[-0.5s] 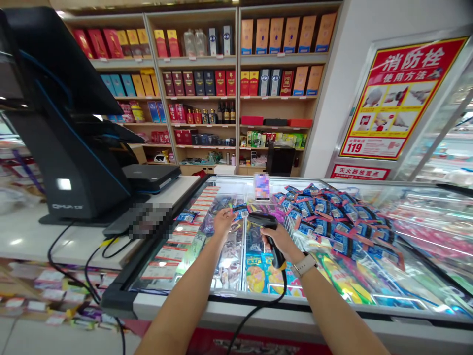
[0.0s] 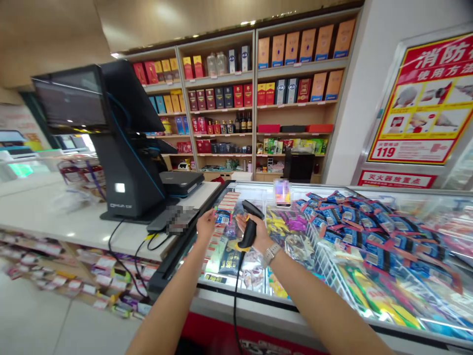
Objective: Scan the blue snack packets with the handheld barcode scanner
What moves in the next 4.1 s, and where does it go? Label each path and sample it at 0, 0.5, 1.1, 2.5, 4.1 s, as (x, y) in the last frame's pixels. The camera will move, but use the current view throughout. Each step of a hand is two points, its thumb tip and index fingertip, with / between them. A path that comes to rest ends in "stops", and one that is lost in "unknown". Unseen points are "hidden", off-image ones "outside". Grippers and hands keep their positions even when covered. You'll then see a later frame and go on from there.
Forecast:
black and yellow barcode scanner: (250, 226) (231, 232) (373, 250) (294, 234) (223, 238)
blue snack packet: (222, 217) (213, 222) hidden hidden hidden
left hand: (220, 215)/(217, 211) (212, 225)/(217, 218) (336, 234)/(334, 226) unknown
right hand: (247, 215)/(247, 216) (229, 221)/(229, 222) (366, 237)/(372, 238) (282, 227)/(285, 234) (222, 223)/(219, 228)

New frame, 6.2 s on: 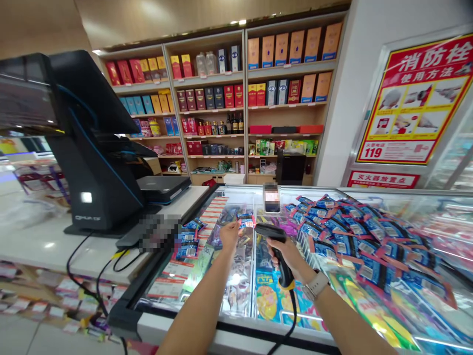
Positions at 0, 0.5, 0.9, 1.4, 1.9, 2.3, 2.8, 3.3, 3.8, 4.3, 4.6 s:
black and yellow barcode scanner: (277, 248) (258, 238) (207, 246) (273, 234) (330, 233) (327, 229) (283, 239) (286, 245) (241, 241) (233, 242) (304, 242)
blue snack packet: hidden hidden hidden hidden hidden (307, 225) (254, 217) (255, 221) (204, 225) (209, 225) (212, 225)
right hand: (265, 239)/(269, 247) (251, 227)/(251, 229) (207, 232)/(205, 234) (269, 223)/(271, 225) (325, 221)/(326, 224) (323, 219)/(323, 220) (271, 234)/(277, 240) (274, 239)/(279, 246) (236, 229)/(238, 231) (230, 229)/(232, 229) (299, 230)/(301, 230)

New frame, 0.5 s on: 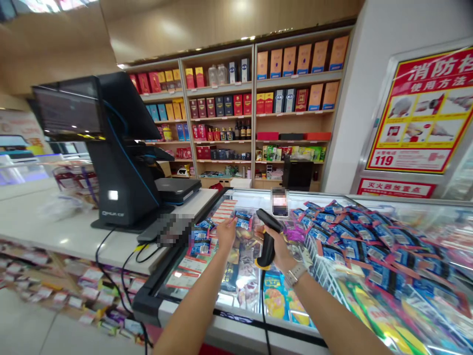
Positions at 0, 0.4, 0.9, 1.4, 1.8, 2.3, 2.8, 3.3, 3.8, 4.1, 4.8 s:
black and yellow barcode scanner: (268, 238) (220, 244) (282, 235) (339, 237) (336, 232) (292, 240) (295, 245) (252, 239) (244, 241) (313, 243) (326, 245)
blue snack packet: hidden hidden hidden hidden (316, 228) (263, 219) (265, 222) (216, 224) (220, 224) (224, 224) hidden
right hand: (262, 226)/(262, 229) (220, 230)/(218, 232) (279, 224)/(280, 226) (334, 225)/(334, 227) (332, 222)/(332, 223) (281, 235)/(287, 240) (284, 239)/(288, 246) (247, 228)/(249, 230) (241, 229)/(243, 229) (308, 232)/(310, 231) (318, 234)/(322, 240)

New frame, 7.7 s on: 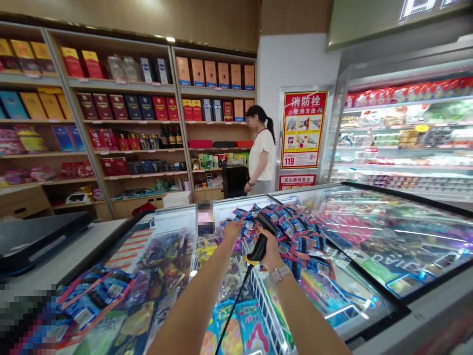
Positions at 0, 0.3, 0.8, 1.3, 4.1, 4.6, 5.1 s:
black and yellow barcode scanner: (262, 239) (255, 245) (206, 275) (212, 280) (210, 268) (209, 281) (201, 278)
blue snack packet: hidden (236, 235) (181, 253) (184, 259) hidden hidden hidden
blue snack packet: hidden hidden hidden hidden hidden (182, 253) (150, 273)
right hand: (259, 228)/(259, 230) (251, 235)/(253, 234) (193, 275)/(201, 281) (200, 281)/(205, 291) (201, 261)/(206, 267) (196, 280)/(201, 286) (189, 271)/(192, 274)

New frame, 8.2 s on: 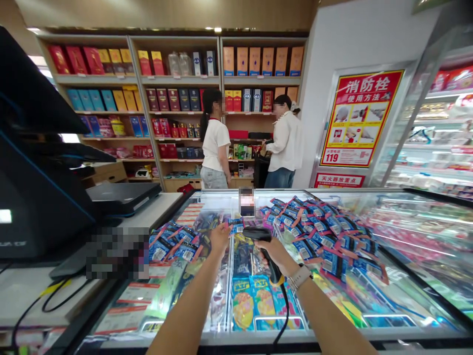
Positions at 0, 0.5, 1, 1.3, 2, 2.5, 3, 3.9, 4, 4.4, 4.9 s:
black and yellow barcode scanner: (264, 248) (258, 243) (202, 246) (200, 243) (306, 229) (301, 228) (277, 245) (222, 246) (202, 253) (186, 260) (292, 229)
blue snack packet: (236, 227) (204, 232) (170, 237) (174, 231) hidden hidden hidden hidden hidden hidden hidden
blue snack packet: hidden hidden hidden hidden hidden (285, 219) (242, 226) (187, 232) (173, 241) (160, 243) hidden
right hand: (253, 243)/(258, 249) (251, 234)/(250, 238) (201, 233)/(201, 236) (199, 230)/(199, 233) (306, 217)/(306, 221) (301, 217)/(299, 218) (267, 241)/(270, 245) (219, 235)/(218, 234) (200, 239)/(200, 239) (183, 248)/(184, 248) (287, 221)/(289, 221)

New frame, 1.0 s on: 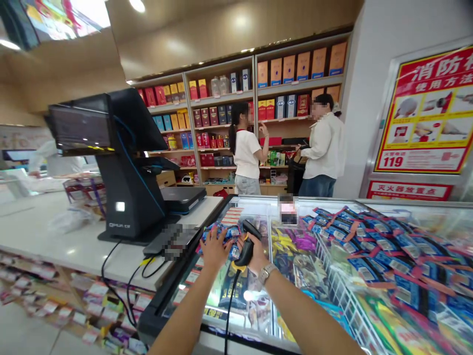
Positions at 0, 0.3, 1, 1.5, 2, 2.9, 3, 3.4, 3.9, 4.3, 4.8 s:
black and yellow barcode scanner: (248, 245) (246, 241) (366, 243) (358, 240) (329, 254) (269, 247) (251, 251) (236, 255) (347, 240) (354, 240) (346, 242)
blue snack packet: hidden hidden hidden (335, 229) (284, 230) (234, 230) (223, 236) (213, 236) hidden hidden hidden
left hand: (230, 240)/(226, 229) (230, 234)/(228, 225) (316, 226)/(315, 220) (335, 227)/(327, 225) (281, 230)/(278, 228) (233, 228)/(236, 225) (218, 232)/(223, 228) (215, 239)/(217, 232) (295, 233)/(299, 229) unknown
right hand: (246, 232)/(247, 235) (245, 230)/(245, 232) (366, 229)/(366, 233) (357, 228)/(355, 229) (317, 249)/(321, 254) (265, 235)/(265, 235) (248, 237)/(248, 237) (233, 243)/(234, 244) (340, 230)/(343, 231) (351, 226)/(352, 231) (336, 229)/(338, 232)

